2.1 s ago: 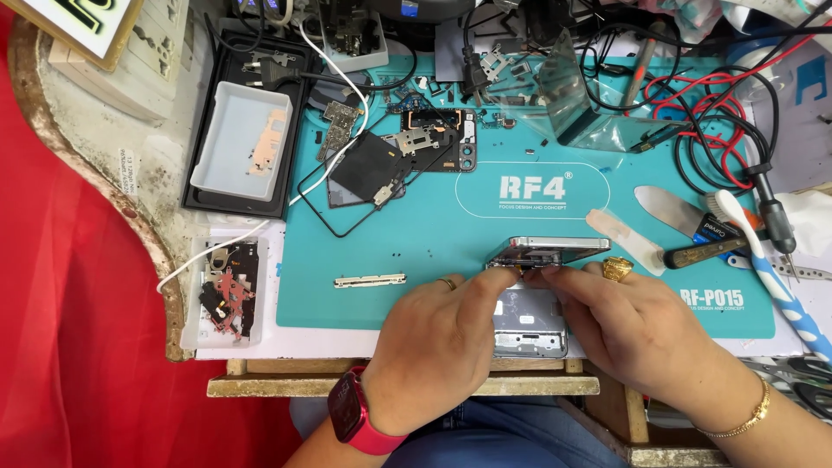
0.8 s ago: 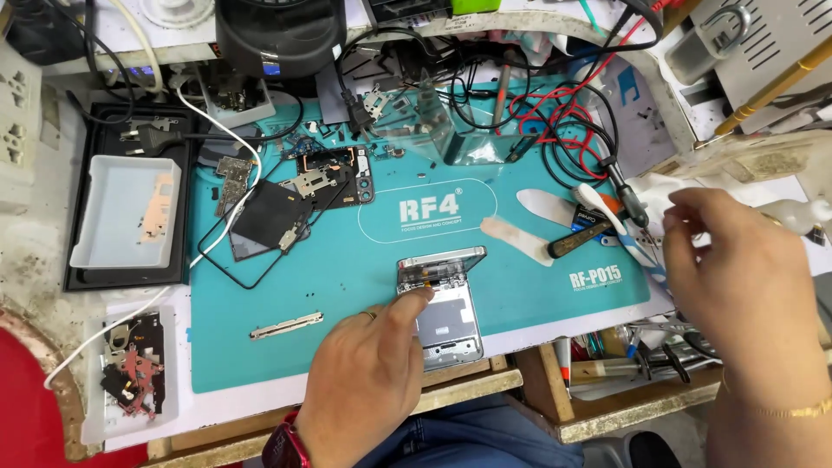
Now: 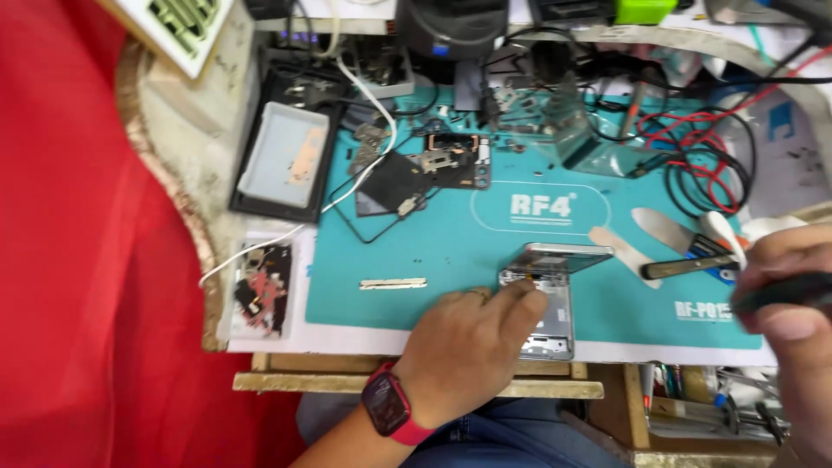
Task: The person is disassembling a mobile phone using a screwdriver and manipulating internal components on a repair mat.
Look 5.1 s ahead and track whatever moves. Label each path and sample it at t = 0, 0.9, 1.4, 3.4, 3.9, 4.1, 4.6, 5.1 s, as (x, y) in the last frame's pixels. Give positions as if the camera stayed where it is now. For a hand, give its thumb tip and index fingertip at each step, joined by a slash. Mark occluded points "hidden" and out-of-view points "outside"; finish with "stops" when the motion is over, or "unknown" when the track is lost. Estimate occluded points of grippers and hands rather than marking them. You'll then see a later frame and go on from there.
black precision screwdriver: (786, 294) (547, 215) (637, 284) hidden hidden hidden (685, 293) (635, 294)
left hand: (510, 317)/(536, 301) (508, 323)/(526, 303) (535, 305)/(539, 293) (507, 301)/(519, 310) (505, 304)/(518, 312) (504, 303)/(517, 313) (531, 304)/(523, 308) (531, 305)/(524, 305)
right hand: (784, 307)/(766, 275) (553, 230)/(543, 163) (642, 293)/(665, 257) unknown

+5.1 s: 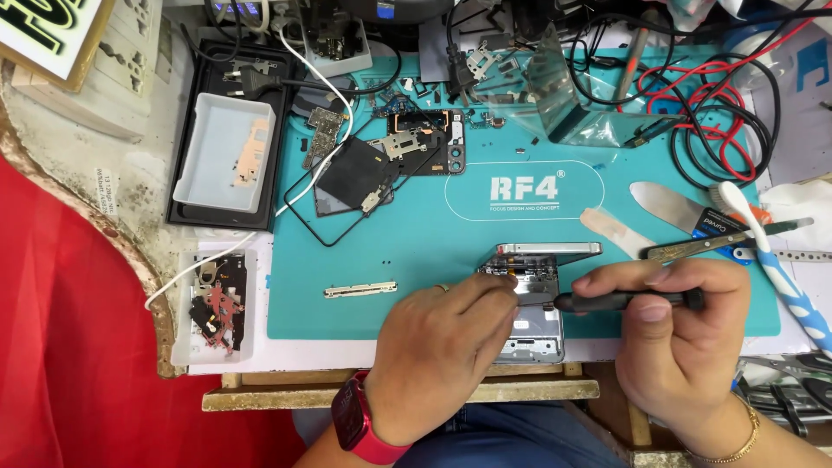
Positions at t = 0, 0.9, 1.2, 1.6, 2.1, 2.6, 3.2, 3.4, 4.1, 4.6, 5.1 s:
black precision screwdriver: (627, 300) (627, 295) (624, 297) (624, 295) (633, 294) (624, 290) (591, 293) (569, 273) (560, 276) (556, 282) (704, 270)
right hand: (652, 302)/(669, 287) (651, 292)/(666, 284) (651, 294)/(664, 281) (650, 290)/(662, 280) (662, 293)/(681, 278) (641, 294)/(671, 282) (592, 311)/(604, 277) (571, 290)/(640, 297) (582, 286)/(627, 271) (567, 301)/(614, 284) (733, 285)/(735, 255)

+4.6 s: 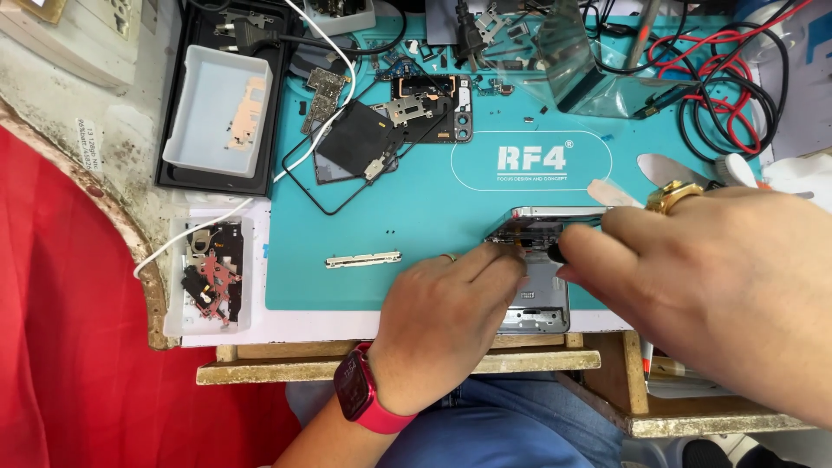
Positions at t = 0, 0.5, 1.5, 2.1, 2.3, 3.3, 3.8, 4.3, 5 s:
black precision screwdriver: (559, 252) (715, 234) (625, 261) (623, 261) (623, 261) (582, 249) (549, 245) (545, 242) (545, 251)
right hand: (570, 271)/(618, 254) (746, 247)/(746, 219) (635, 267)/(672, 247) (635, 265)/(672, 245) (634, 264)/(670, 244) (591, 263)/(586, 209) (559, 260)/(601, 245) (550, 259)/(603, 244) (546, 272)/(610, 268)

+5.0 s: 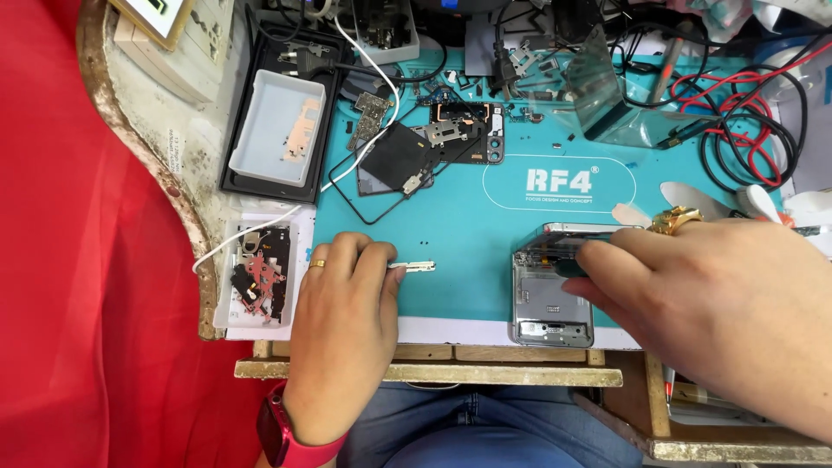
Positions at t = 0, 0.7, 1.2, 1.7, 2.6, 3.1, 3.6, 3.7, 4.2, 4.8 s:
black precision screwdriver: (572, 268) (630, 331) (627, 282) (600, 293) (640, 334) (614, 336) (607, 328) (609, 332) (611, 327) (510, 199)
thin silver metal hinge strip: (400, 266) (574, 321) (549, 268) (550, 267) (557, 261) (556, 260) (549, 260) (549, 261) (552, 261) hidden
half-open silver flip phone: (553, 282) (553, 282) (553, 282) (555, 285) (559, 284) (558, 284) (556, 285) (556, 285) (559, 286) (565, 306)
left hand: (394, 273)/(388, 268) (549, 313)/(537, 325) (455, 282)/(485, 257) (496, 296)/(525, 292) (499, 304)/(526, 297) (506, 304)/(527, 298) (495, 306)/(522, 296) (490, 305)/(519, 288) (524, 307)/(544, 291) (529, 319)/(545, 297)
right hand: (573, 288)/(635, 286) (609, 345)/(603, 311) (595, 284)/(584, 274) (597, 295)/(575, 273) (650, 332)/(602, 282) (642, 339)/(587, 271) (640, 335)/(574, 265) (640, 339)/(576, 266) (639, 338)/(575, 268) (502, 222)/(507, 184)

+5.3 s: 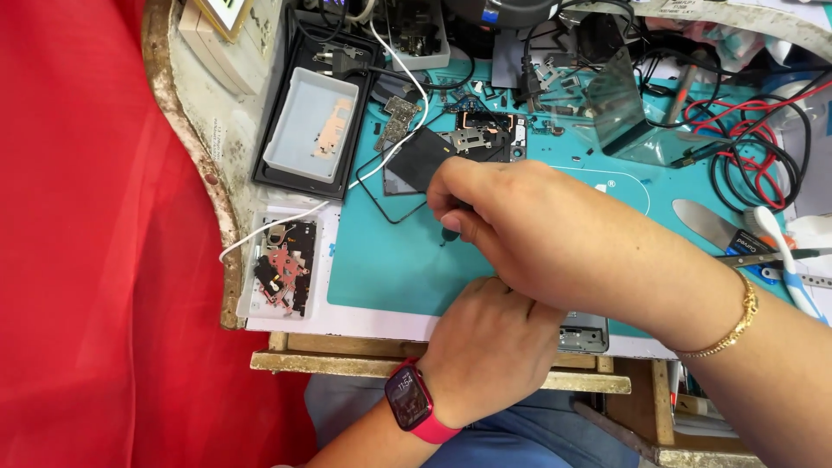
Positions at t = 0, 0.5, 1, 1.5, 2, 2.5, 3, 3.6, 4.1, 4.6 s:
black precision screwdriver: (455, 224) (715, 304) (678, 294) (680, 293) (711, 290) (687, 280) (676, 275) stops
half-open silver flip phone: (584, 329) (593, 290) stops
left hand: (534, 322)/(547, 317) (576, 303)/(575, 289) (581, 303)/(568, 298) (578, 301)/(562, 301) stops
right hand: (461, 217)/(454, 221) (771, 309)/(782, 288) (718, 297)/(722, 283) (720, 297)/(723, 281) (746, 290)/(760, 272) (714, 282)/(723, 257) (688, 272)/(702, 231) (688, 264)/(699, 230) (686, 264)/(694, 231) (681, 262)/(688, 238)

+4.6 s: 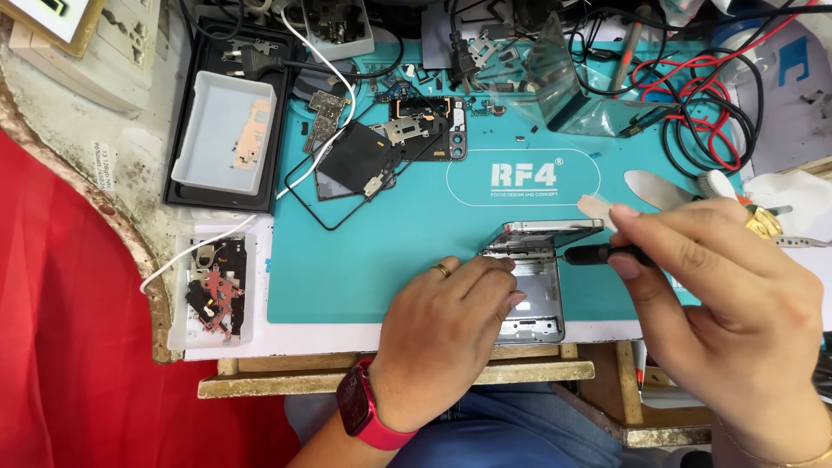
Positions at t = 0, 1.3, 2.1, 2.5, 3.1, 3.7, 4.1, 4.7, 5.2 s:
black precision screwdriver: (608, 255) (621, 283) (609, 279) (608, 278) (563, 269) (525, 256) (516, 263) (520, 260) (527, 261)
left hand: (517, 292)/(503, 293) (504, 290)/(494, 296) (509, 291)/(497, 293) (513, 292)/(492, 288) (428, 280)/(445, 257) (433, 278)/(447, 257) (435, 281)/(449, 258) (439, 277)/(451, 257) (446, 278)/(453, 260)
right hand: (618, 243)/(621, 218) (670, 286)/(670, 245) (654, 284)/(650, 246) (654, 285)/(649, 244) (589, 274)/(578, 235) (542, 269)/(525, 222) (542, 267)/(520, 216) (525, 282)/(525, 220) (538, 271)/(524, 221)

